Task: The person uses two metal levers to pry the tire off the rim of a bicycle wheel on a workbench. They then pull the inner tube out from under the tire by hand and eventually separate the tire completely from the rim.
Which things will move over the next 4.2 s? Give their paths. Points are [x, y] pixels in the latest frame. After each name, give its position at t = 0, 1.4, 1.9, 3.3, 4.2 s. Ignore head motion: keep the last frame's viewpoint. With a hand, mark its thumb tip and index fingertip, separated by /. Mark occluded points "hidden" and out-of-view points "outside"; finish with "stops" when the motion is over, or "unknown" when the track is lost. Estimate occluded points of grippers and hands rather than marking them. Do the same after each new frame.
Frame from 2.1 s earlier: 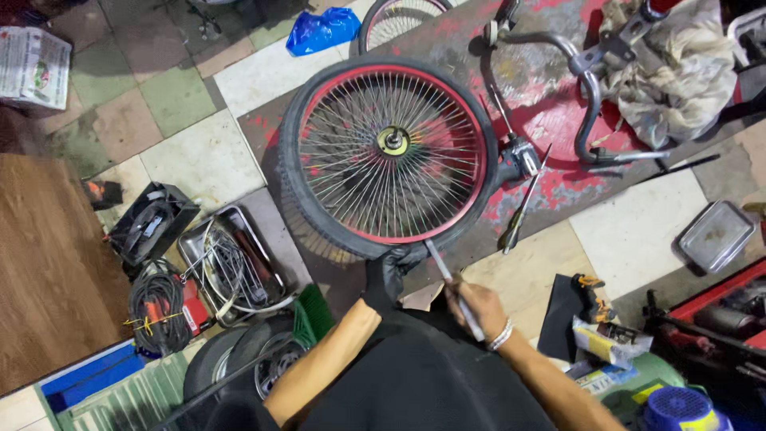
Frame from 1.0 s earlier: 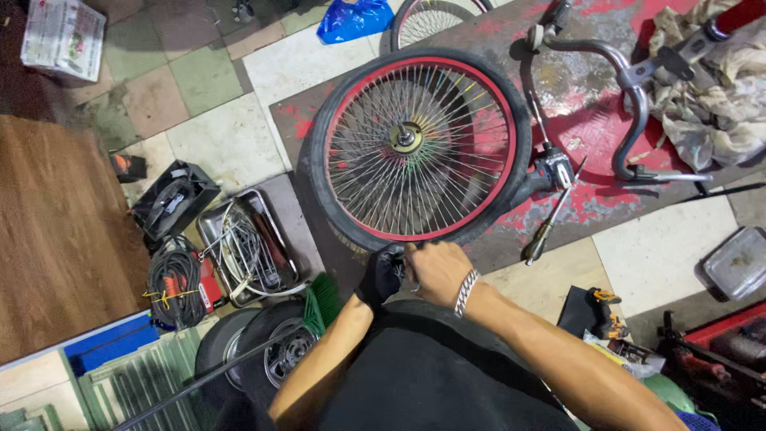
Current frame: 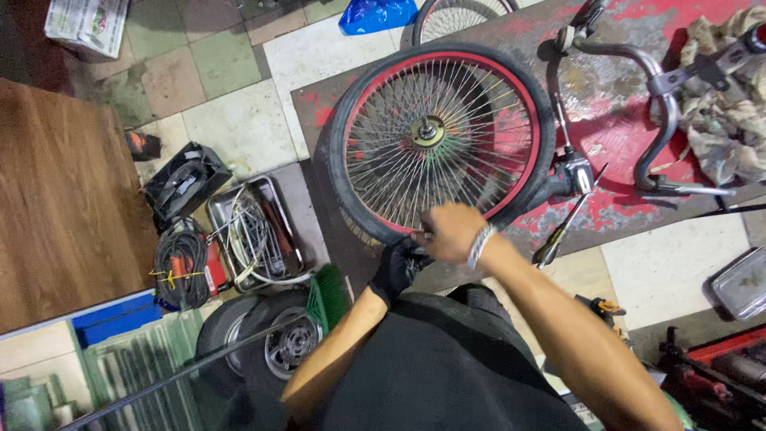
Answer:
flat metal tire lever: [427, 227] [500, 228] [483, 281] [483, 226] [483, 285]
left hand: [410, 241]/[419, 236] [399, 229]/[402, 231] [423, 239]/[430, 240] [413, 237]/[420, 235] [431, 241]/[437, 237]
right hand: [420, 237]/[431, 233] [526, 210]/[511, 209] [475, 282]/[481, 274] [512, 202]/[497, 222] [479, 281]/[480, 279]

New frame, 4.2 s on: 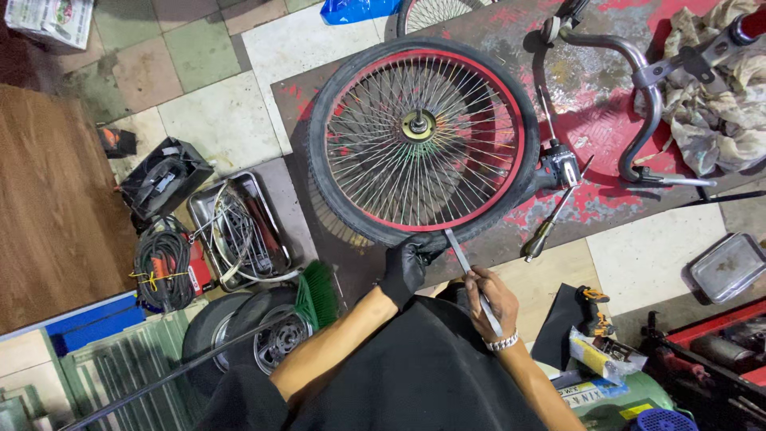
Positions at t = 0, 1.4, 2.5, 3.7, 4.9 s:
flat metal tire lever: [474, 283] [477, 285] [471, 215] [490, 252] [468, 192]
left hand: [422, 238]/[428, 234] [420, 240]/[427, 237] [390, 229]/[390, 229] [411, 242]/[414, 239] [394, 237]/[400, 237]
right hand: [470, 278]/[471, 276] [473, 283]/[474, 278] [493, 195]/[481, 210] [467, 244]/[476, 250] [467, 169]/[465, 189]

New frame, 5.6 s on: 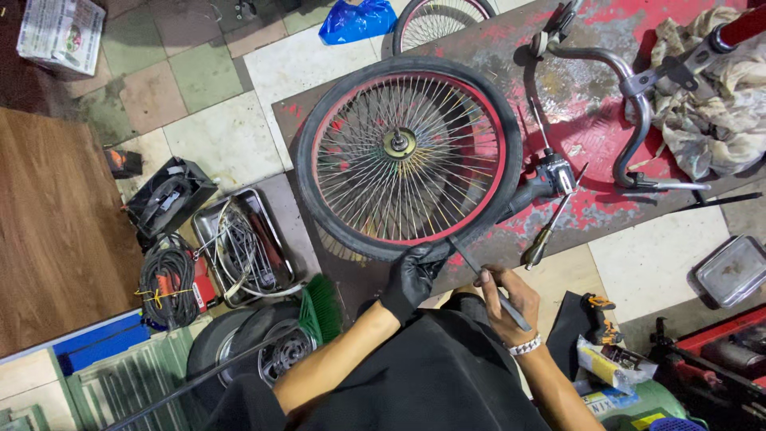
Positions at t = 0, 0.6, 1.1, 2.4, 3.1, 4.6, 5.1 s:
red-rimmed bicycle wheel with tire: [407, 156] [412, 154] [415, 151] [419, 151] [423, 153] [412, 152] [417, 152]
flat metal tire lever: [488, 283] [480, 242] [452, 274] [476, 281] [473, 208] [471, 287] [466, 187]
left hand: [422, 250]/[432, 244] [419, 246]/[426, 241] [408, 250]/[415, 247] [415, 233]/[419, 232] [403, 239]/[408, 238] [420, 248]/[423, 243] [420, 246]/[425, 244]
right hand: [486, 272]/[484, 270] [464, 237]/[469, 240] [440, 263]/[444, 261] [470, 274]/[468, 281] [475, 184]/[479, 202] [464, 288]/[466, 277] [453, 173]/[464, 185]

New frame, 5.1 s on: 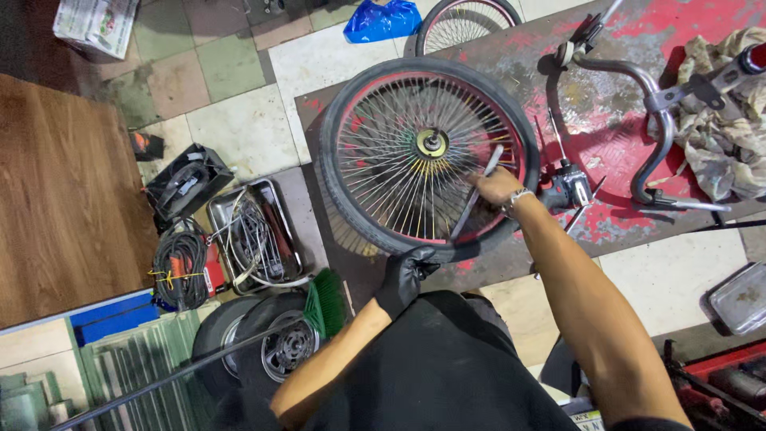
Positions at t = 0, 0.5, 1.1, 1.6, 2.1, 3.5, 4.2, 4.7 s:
red-rimmed bicycle wheel with tire: [430, 156] [421, 157] [426, 155] [421, 162] [417, 162] [415, 172] [481, 150] [441, 126]
flat metal tire lever: [476, 194] [509, 275] [489, 286] [479, 205] [511, 281] [517, 210] [521, 200] [502, 80]
left hand: [426, 249]/[431, 247] [416, 255]/[423, 250] [420, 253]/[424, 250] [401, 252]/[405, 249] [439, 258]/[443, 252] [403, 282]/[408, 255] [440, 242]/[424, 233] [427, 77]/[399, 44]
right hand: [464, 179]/[474, 192] [521, 261]/[506, 268] [485, 270]/[484, 269] [478, 181]/[476, 208] [509, 266]/[506, 270] [534, 167]/[497, 181] [507, 196]/[501, 190] [483, 74]/[479, 64]

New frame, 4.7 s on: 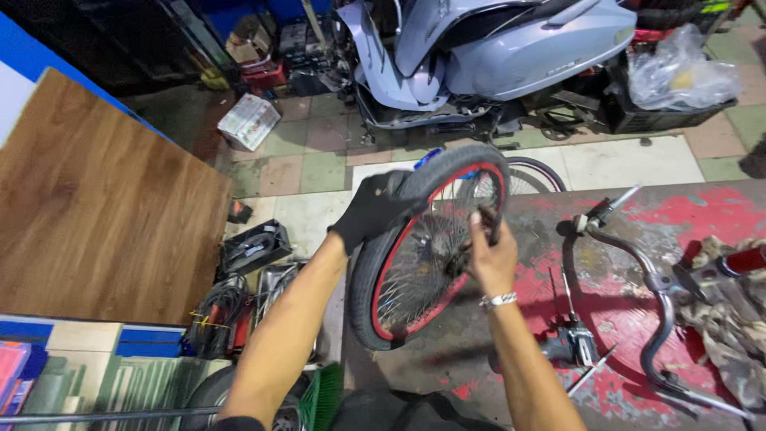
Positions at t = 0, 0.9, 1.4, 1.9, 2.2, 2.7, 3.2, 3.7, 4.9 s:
red-rimmed bicycle wheel with tire: [431, 245] [419, 262] [427, 272] [478, 263] [447, 319] [428, 306] [417, 308] [409, 288] [417, 292]
flat metal tire lever: [488, 225] [459, 245] [488, 258] [494, 293] [540, 396] [486, 419] [509, 388] [510, 326] hidden
left hand: [425, 207]/[413, 180] [429, 232]/[423, 215] [418, 247]/[403, 218] [443, 327]/[443, 262] outside/[450, 396] [436, 423]/[423, 394] [443, 415]/[445, 388] [445, 394]/[446, 360] [535, 369]/[542, 327]
right hand: [472, 217]/[474, 208] [439, 236]/[443, 245] [474, 240]/[467, 248] [513, 266]/[498, 268] [561, 332]/[545, 332] [501, 364]/[491, 378] [550, 363]/[527, 357] [538, 330]/[519, 327] [528, 319]/[526, 331]

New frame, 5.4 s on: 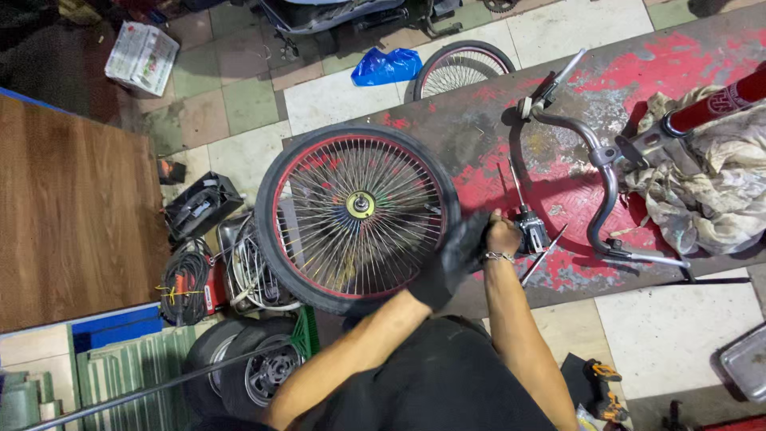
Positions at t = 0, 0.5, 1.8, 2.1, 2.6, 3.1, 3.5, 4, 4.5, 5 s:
black work glove: [452, 261] [443, 254] [494, 179] stops
left hand: [458, 227]/[479, 207] [455, 235]/[467, 209] [383, 326]/[380, 307] [375, 332]/[379, 312] [392, 307]/[402, 292] [402, 302]/[406, 293] [395, 295]/[392, 293] [406, 307]/[393, 304] [404, 304]/[390, 297] [397, 310]/[395, 305]
right hand: [496, 208]/[488, 222] [479, 201]/[477, 216] [413, 310]/[404, 293] [418, 322]/[413, 299] [429, 334]/[413, 311] [424, 321]/[413, 308] [424, 331]/[414, 310] [422, 320]/[413, 311] [421, 321]/[409, 310] [413, 326]/[405, 313]

